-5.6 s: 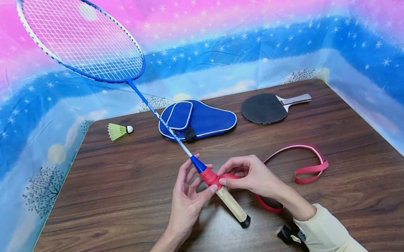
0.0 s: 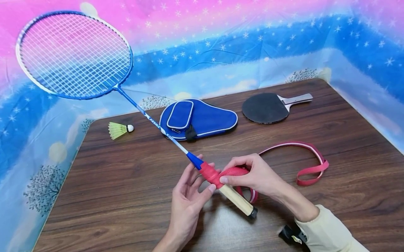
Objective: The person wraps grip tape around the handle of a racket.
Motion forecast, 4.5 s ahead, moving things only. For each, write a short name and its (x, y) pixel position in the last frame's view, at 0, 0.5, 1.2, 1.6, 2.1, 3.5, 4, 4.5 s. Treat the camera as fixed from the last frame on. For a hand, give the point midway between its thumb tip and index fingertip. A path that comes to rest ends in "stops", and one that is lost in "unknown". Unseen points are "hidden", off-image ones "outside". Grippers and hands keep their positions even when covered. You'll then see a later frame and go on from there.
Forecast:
blue and white badminton racket: (138, 106) (132, 111) (130, 104) (122, 107) (119, 108) (137, 87) (133, 83) (140, 80)

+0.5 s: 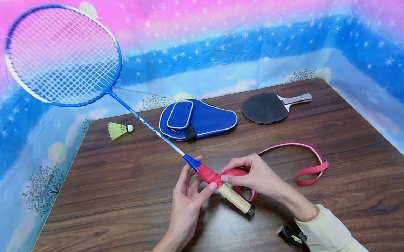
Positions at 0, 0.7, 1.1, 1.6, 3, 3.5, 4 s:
blue and white badminton racket: (131, 111) (130, 103) (121, 107) (119, 108) (137, 86) (133, 83) (139, 79)

